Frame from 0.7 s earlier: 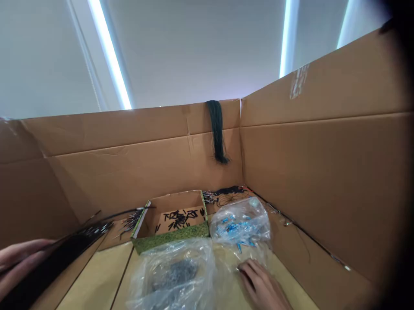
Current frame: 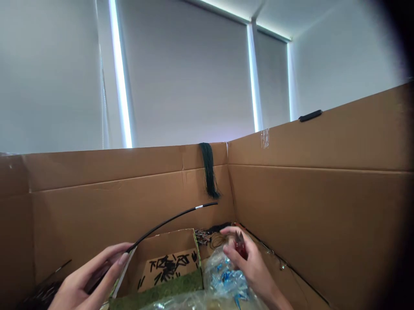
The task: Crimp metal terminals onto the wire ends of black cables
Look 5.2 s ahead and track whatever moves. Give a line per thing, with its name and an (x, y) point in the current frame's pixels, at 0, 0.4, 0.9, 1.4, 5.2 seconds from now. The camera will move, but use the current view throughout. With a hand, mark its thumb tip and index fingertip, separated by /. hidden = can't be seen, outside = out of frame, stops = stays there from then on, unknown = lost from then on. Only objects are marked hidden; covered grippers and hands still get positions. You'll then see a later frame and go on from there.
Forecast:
black cable with stripped ends: hidden (120, 257) (101, 294) (91, 295) hidden
small red-handled snips: (240, 245) (210, 226) (185, 241) (207, 224) (161, 270)
right hand: (225, 247)/(222, 237) (193, 217)/(194, 213) (169, 236)/(171, 222) (195, 222)/(196, 213) (149, 271)/(152, 296)

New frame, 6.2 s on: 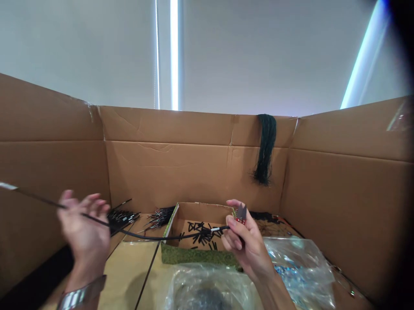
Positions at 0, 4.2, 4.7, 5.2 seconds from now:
black cable with stripped ends: (113, 228) (175, 307) outside (113, 305)
left hand: (82, 196)/(74, 187) (157, 233)/(172, 236) (203, 283)/outside (192, 281)/(181, 294)

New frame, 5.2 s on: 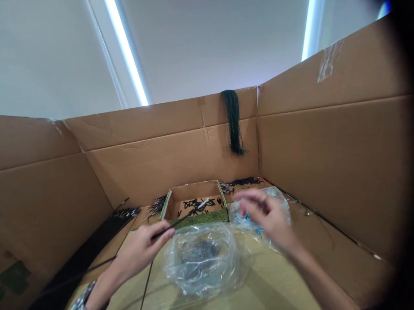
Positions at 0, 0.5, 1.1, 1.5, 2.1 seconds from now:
black cable with stripped ends: (118, 257) (130, 287) (128, 277) (130, 269) (136, 261)
small red-handled snips: hidden (225, 251) (230, 262) (224, 249) (228, 242)
clear plastic bag of gray metal strands: (201, 257) (203, 269) (207, 284) (201, 275) (203, 262)
left hand: (174, 232)/(170, 243) (177, 257)/(178, 262) outside/(180, 251) (165, 309)/(178, 241) (179, 288)/(187, 237)
right hand: (237, 217)/(232, 216) (229, 255)/(220, 252) (242, 290)/(216, 236) (231, 277)/(210, 226) (228, 254)/(213, 228)

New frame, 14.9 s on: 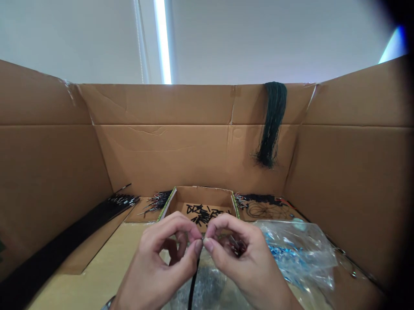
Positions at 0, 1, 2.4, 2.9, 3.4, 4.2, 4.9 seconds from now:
black cable with stripped ends: (191, 297) (191, 297) (192, 286) (192, 277) (194, 277) (191, 280) (197, 278)
small red-handled snips: (235, 245) (235, 245) (242, 237) (237, 239) (241, 244) (239, 241) (234, 237)
left hand: (200, 236)/(200, 248) (204, 237)/(205, 235) (198, 227)/(198, 241) (197, 224)/(199, 234) (202, 226)/(203, 229) (201, 220)/(201, 228) (200, 219)/(202, 228)
right hand: (204, 244)/(207, 244) (206, 241)/(208, 243) (207, 234)/(213, 236) (202, 237)/(201, 224) (211, 228)/(210, 242) (212, 221)/(210, 232) (211, 221)/(208, 233)

